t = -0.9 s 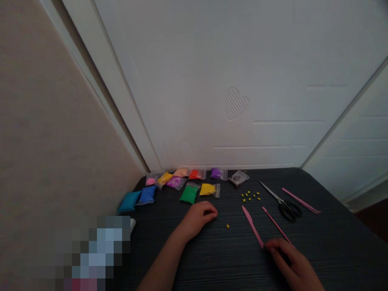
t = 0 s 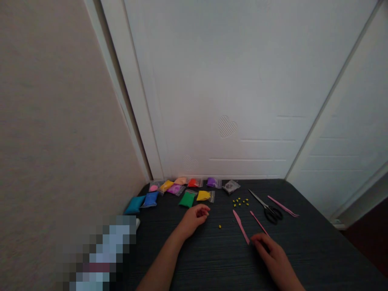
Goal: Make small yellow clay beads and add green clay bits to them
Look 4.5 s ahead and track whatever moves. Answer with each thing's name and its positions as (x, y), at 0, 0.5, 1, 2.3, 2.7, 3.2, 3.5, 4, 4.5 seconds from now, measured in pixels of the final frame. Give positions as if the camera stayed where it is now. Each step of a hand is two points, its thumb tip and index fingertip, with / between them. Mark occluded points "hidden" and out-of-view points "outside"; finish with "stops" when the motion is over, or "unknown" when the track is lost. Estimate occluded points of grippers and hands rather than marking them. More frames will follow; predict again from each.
left hand: (207, 216)/(210, 209) (208, 212)/(209, 210) (207, 211)/(210, 209) (210, 238)/(213, 224) (212, 248)/(213, 232) (214, 256)/(213, 236) (214, 259)/(212, 237) (213, 262)/(211, 239) (213, 267)/(211, 243)

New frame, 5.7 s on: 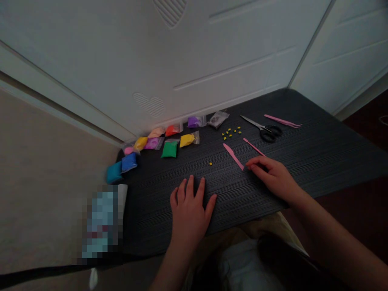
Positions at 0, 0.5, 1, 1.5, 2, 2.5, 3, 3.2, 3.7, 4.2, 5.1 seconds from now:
left hand: (213, 196)/(204, 180) (214, 193)/(204, 177) (213, 190)/(204, 175) (202, 192)/(194, 177) (201, 180)/(204, 176) (195, 173)/(197, 168) (185, 148)/(188, 146) (198, 159)/(201, 158) (196, 157)/(199, 157) stops
right hand: (253, 167)/(246, 167) (253, 167)/(246, 166) (252, 167)/(246, 166) (253, 167)/(246, 167) (251, 167)/(246, 167) (251, 167)/(246, 167) (217, 160)/(213, 162) (211, 172)/(209, 173) (226, 155)/(224, 153) (227, 156)/(226, 155) (225, 160)/(223, 157)

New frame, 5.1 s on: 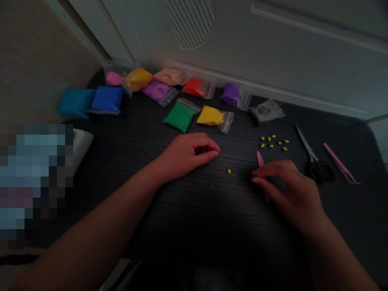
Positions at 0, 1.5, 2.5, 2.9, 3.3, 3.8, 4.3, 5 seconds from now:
small green clay bit: (252, 176) (249, 172) (252, 171) (248, 169) (246, 169) (241, 173) (237, 171) (237, 176)
left hand: (218, 154)/(219, 153) (218, 153)/(220, 152) (226, 169)/(232, 167) (228, 172)/(234, 169) (228, 172)/(233, 169) (225, 175)/(227, 173) (222, 176)/(227, 175) (224, 176)/(228, 172)
right hand: (256, 182)/(256, 176) (259, 177)/(253, 170) (255, 179)/(252, 174) (253, 178)/(248, 171) (253, 178)/(246, 171) (246, 178)/(244, 174) (242, 177)/(239, 168) (248, 185)/(238, 176)

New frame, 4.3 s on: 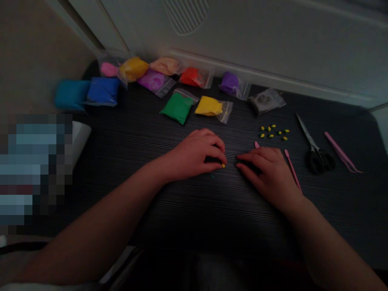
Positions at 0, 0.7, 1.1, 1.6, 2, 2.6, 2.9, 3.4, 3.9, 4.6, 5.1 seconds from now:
thin green clay sliver: (212, 175) (212, 175) (212, 175) (212, 175) (212, 175) (212, 175) (212, 175) (212, 175) (213, 176) (233, 155) (233, 156)
small green clay bit: (236, 161) (236, 166) (237, 165) (238, 163) (237, 165) (242, 159) (243, 159) (245, 163) (245, 163) (242, 160) (241, 159)
left hand: (221, 166)/(226, 165) (222, 165)/(227, 162) (221, 157)/(226, 156) (220, 152)/(223, 153) (221, 153)/(224, 153) (221, 153)/(224, 153) (220, 152)/(224, 153) (210, 173)/(211, 172) (211, 176)/(212, 177) (231, 154)/(232, 152) (231, 157)/(232, 156)
right hand: (241, 167)/(238, 159) (247, 174)/(237, 166) (248, 174)/(238, 167) (249, 175)/(238, 166) (248, 176)/(238, 167) (252, 170)/(244, 160) (253, 168)/(246, 160) (250, 168)/(246, 163) (250, 169)/(246, 164) (247, 166)/(243, 161) (246, 164)/(242, 161)

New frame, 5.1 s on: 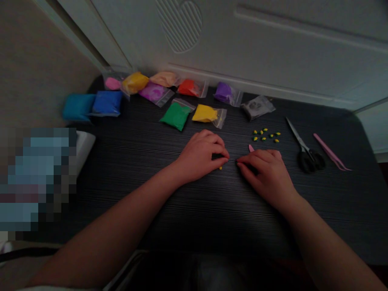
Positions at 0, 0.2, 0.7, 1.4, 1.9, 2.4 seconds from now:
left hand: (227, 160)/(228, 159) (226, 158)/(228, 157) (225, 155)/(227, 155) (222, 148)/(223, 148) stops
right hand: (241, 166)/(237, 164) (243, 165)/(238, 163) (240, 167)/(236, 163) (247, 174)/(239, 167) stops

